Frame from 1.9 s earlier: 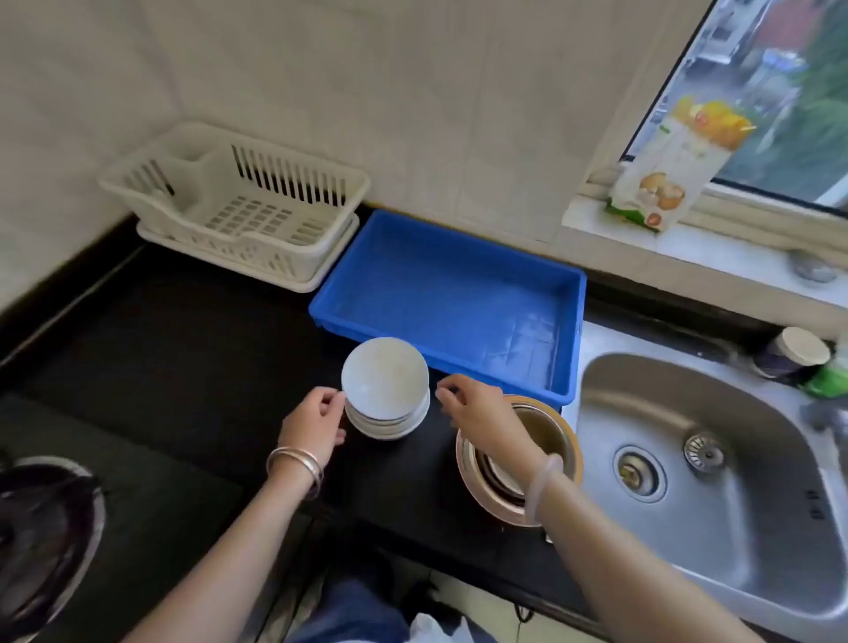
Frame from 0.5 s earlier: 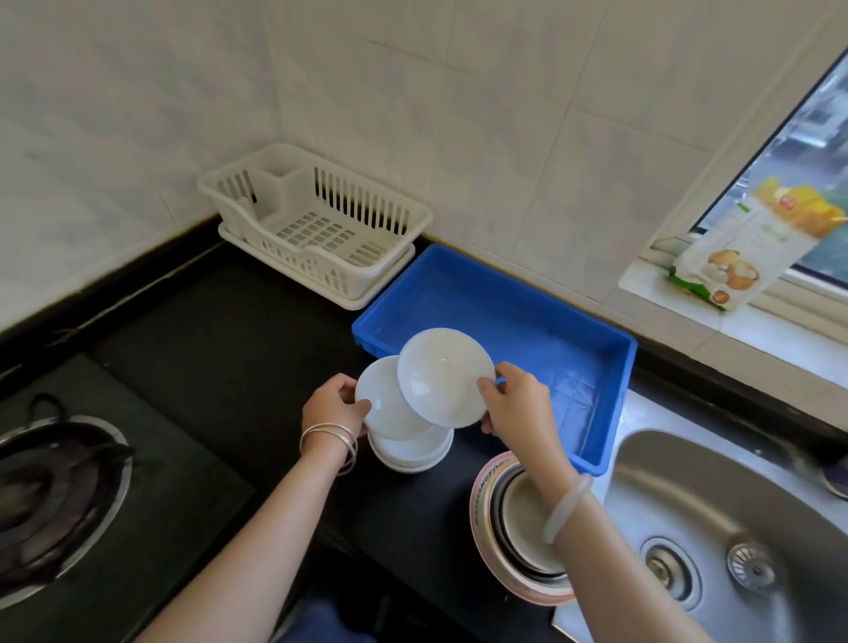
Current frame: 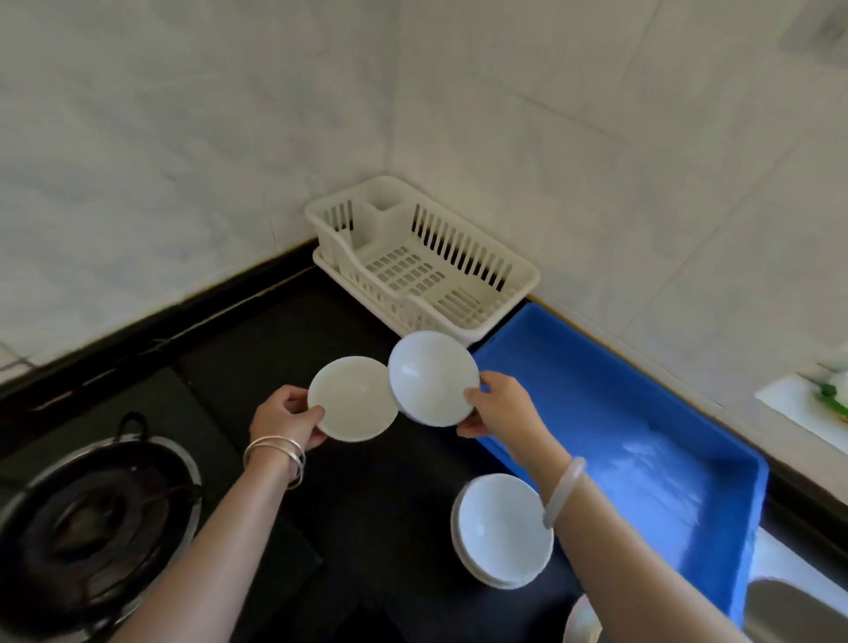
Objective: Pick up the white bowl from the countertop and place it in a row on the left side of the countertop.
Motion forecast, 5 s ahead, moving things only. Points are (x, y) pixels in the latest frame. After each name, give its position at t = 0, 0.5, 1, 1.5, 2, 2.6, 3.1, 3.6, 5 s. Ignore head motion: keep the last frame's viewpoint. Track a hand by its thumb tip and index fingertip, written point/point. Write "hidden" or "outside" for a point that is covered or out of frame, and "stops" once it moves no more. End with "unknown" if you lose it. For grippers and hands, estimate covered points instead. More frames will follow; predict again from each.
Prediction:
small white bowl: (433, 379) (343, 321) (318, 306) (317, 304) (302, 283) stops
small white bowl: (352, 398) (263, 351) (252, 326) (251, 325) (242, 308) stops
small white bowl: (505, 529) (505, 529) (505, 529) (505, 529) (505, 529) (505, 529) (505, 529) (505, 529) (558, 510)
left hand: (322, 409)/(318, 396) (243, 367)/(231, 359) (236, 343)/(223, 337) (241, 344)/(234, 346) (238, 327)/(230, 330) (237, 324)/(229, 327) (294, 351)/(294, 348) (448, 491)/(447, 478) (467, 500)/(471, 485)
right hand: (469, 389)/(459, 381) (362, 336)/(364, 328) (339, 318)/(339, 312) (337, 315)/(341, 314) (321, 293)/(325, 293) (317, 281)/(323, 288) (356, 299)/(345, 306) (523, 471)/(523, 465) (614, 515)/(616, 519)

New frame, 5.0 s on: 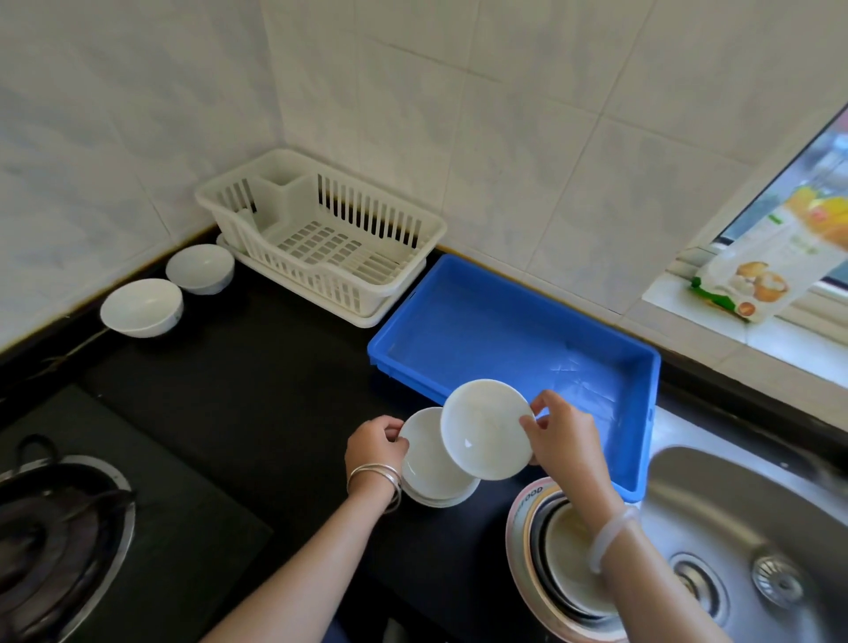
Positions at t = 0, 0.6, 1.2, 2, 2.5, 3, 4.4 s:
small white bowl: (488, 428) (414, 355) (291, 326) (276, 322) (271, 319) (248, 299) (242, 296)
white bowl: (431, 455) (326, 389) (206, 359) (196, 352) (194, 350) (186, 342) (188, 342)
left hand: (401, 438)/(404, 424) (283, 399)/(281, 383) (173, 379)/(164, 373) (170, 373)/(157, 369) (175, 374)/(167, 377) (175, 366)/(166, 368) (381, 448)/(379, 433)
right hand: (526, 415)/(528, 418) (441, 347)/(438, 340) (309, 323)/(313, 315) (291, 321)/(298, 314) (288, 326)/(296, 323) (269, 306)/(275, 304) (473, 435)/(469, 429)

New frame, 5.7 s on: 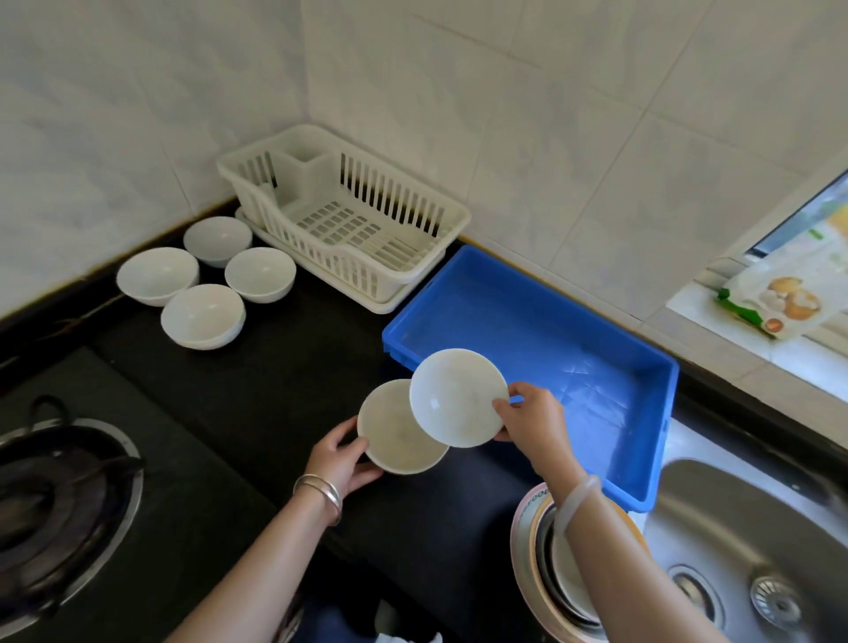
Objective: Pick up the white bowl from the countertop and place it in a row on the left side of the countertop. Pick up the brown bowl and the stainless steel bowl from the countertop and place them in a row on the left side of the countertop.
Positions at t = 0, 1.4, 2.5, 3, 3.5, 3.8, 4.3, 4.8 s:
shallow white bowl: (458, 396) (322, 315) (314, 309) stops
white bowl with blue motif: (400, 427) (253, 357) stops
brown bowl: (607, 561) (607, 561) (607, 561) (607, 561) (612, 579) (627, 579) (664, 569) (585, 474)
brown bowl: hidden hidden hidden hidden hidden hidden (579, 563) (492, 478)
left hand: (371, 436)/(360, 416) (231, 383)/(214, 378) (282, 408)/(270, 401) (509, 494)/(512, 483) (559, 540)/(569, 521) (562, 521)/(568, 523) (561, 533)/(567, 531) (460, 468)/(460, 462)
right hand: (503, 401)/(496, 403) (341, 326)/(345, 321) (364, 334)/(361, 334) (592, 477)/(585, 474) (636, 555)/(643, 558) (656, 549)/(662, 549) (686, 560)/(678, 551) (606, 471)/(607, 469)

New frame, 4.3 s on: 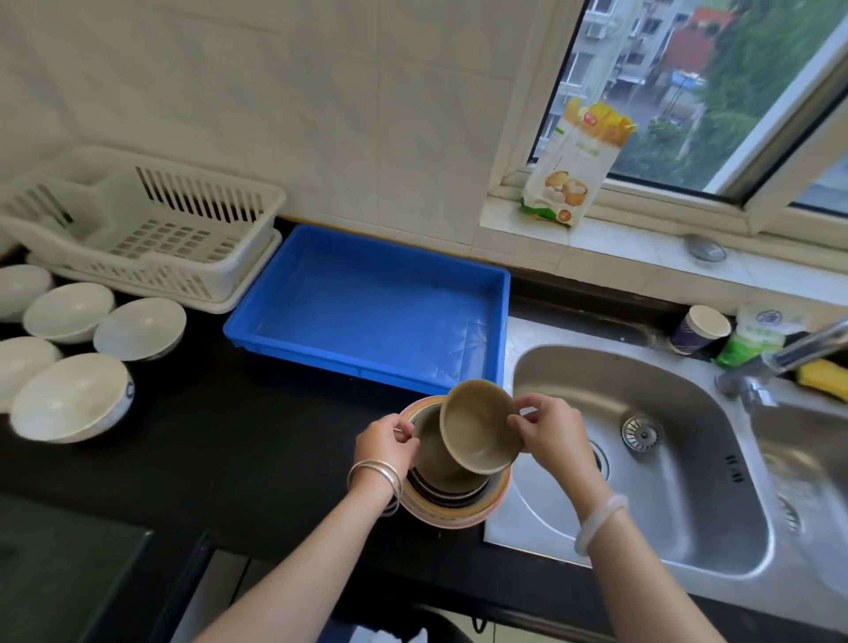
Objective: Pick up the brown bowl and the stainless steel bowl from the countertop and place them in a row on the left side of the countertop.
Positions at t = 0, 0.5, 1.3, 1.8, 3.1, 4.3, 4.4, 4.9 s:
brown bowl: (480, 426) (390, 372) (208, 369) (201, 362) stops
brown bowl: (437, 456) (342, 414) (165, 438) (165, 433) (151, 429) stops
small stainless steel bowl: hidden (445, 452) (445, 452) (445, 452) (445, 452) (483, 433) (484, 433) (491, 438)
left hand: (415, 438)/(417, 433) (305, 417)/(302, 411) (123, 467)/(113, 460) (125, 461)/(113, 455) (363, 431)/(366, 422) (409, 433)/(411, 417) (409, 432)/(412, 414) (420, 432)/(413, 418)
right hand: (512, 416)/(506, 412) (427, 370)/(423, 366) (248, 370)/(245, 364) (235, 366)/(239, 358) (455, 402)/(456, 402) (521, 425)/(526, 428) (524, 426)/(527, 428) (530, 432)/(530, 432)

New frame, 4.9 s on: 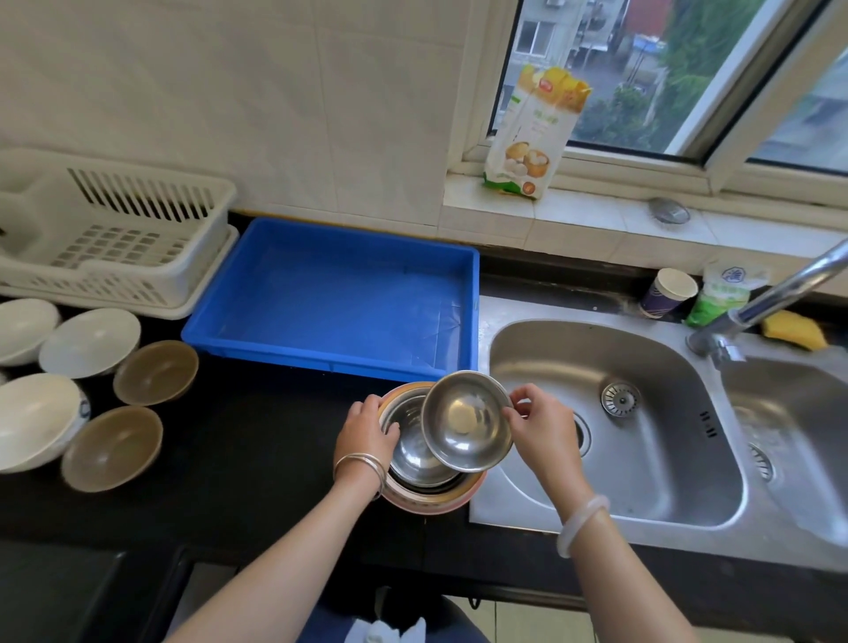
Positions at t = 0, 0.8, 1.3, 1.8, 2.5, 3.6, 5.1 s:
small stainless steel bowl: (466, 420) (469, 414) (413, 385) (257, 391) (235, 387) (228, 388) (228, 388)
stainless steel bowl: (419, 445) (413, 433) (338, 409) (213, 472) (207, 469) (190, 471) (190, 471)
stainless steel bowl: hidden hidden (423, 433) (423, 433) (423, 433) (423, 433) (446, 431)
left hand: (396, 421)/(388, 408) (385, 403)/(388, 402) (296, 411)/(303, 403) (171, 489)/(165, 485) (162, 492)/(163, 487) (171, 459)/(175, 446) (397, 438)/(382, 415)
right hand: (506, 410)/(505, 410) (509, 404)/(503, 402) (457, 379)/(453, 376) (298, 382)/(297, 381) (274, 388)/(276, 383) (316, 374)/(313, 380) (480, 421)/(476, 423)

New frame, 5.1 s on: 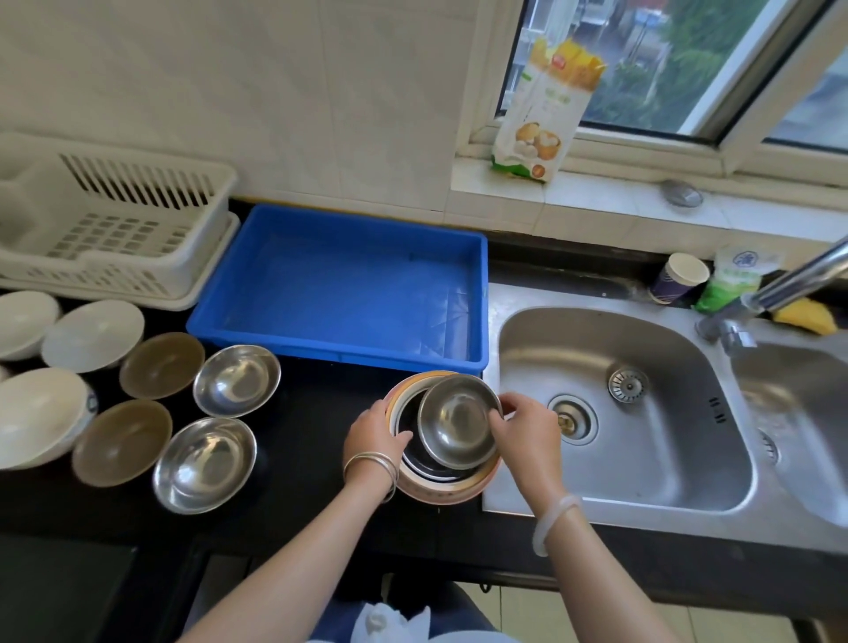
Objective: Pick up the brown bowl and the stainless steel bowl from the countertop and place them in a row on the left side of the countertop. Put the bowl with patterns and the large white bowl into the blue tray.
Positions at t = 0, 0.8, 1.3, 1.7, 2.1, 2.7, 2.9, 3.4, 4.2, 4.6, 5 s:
stainless steel bowl: (460, 422) (486, 412) (488, 396) (402, 366) (321, 381) (318, 392) stops
large stainless steel bowl: (424, 448) (434, 433) (424, 413) (350, 426) (308, 477) (305, 481) (302, 482) (295, 482) (291, 488) (284, 490) (284, 490)
large white bowl with orange rim: (443, 488) (443, 488) (443, 488) (443, 488) (443, 488) (443, 488) (443, 488) (443, 488) (443, 488) (443, 488) (429, 432)
left hand: (410, 429)/(394, 406) (403, 403)/(398, 406) (389, 376)/(395, 379) (293, 416)/(291, 413) (256, 476)/(254, 473) (255, 487)/(257, 488) (259, 488)/(266, 495) (254, 491)/(259, 496) (242, 495)/(243, 494) (248, 450)/(250, 444) (394, 436)/(390, 437)
right hand: (494, 411)/(490, 413) (522, 408)/(513, 405) (522, 392)/(516, 393) (438, 353)/(432, 362) (362, 368)/(356, 371) (362, 379)/(356, 382) (362, 385)/(355, 385) (357, 383)/(347, 386) (345, 380)/(344, 384) (392, 356)/(386, 346) (487, 406)/(481, 400)

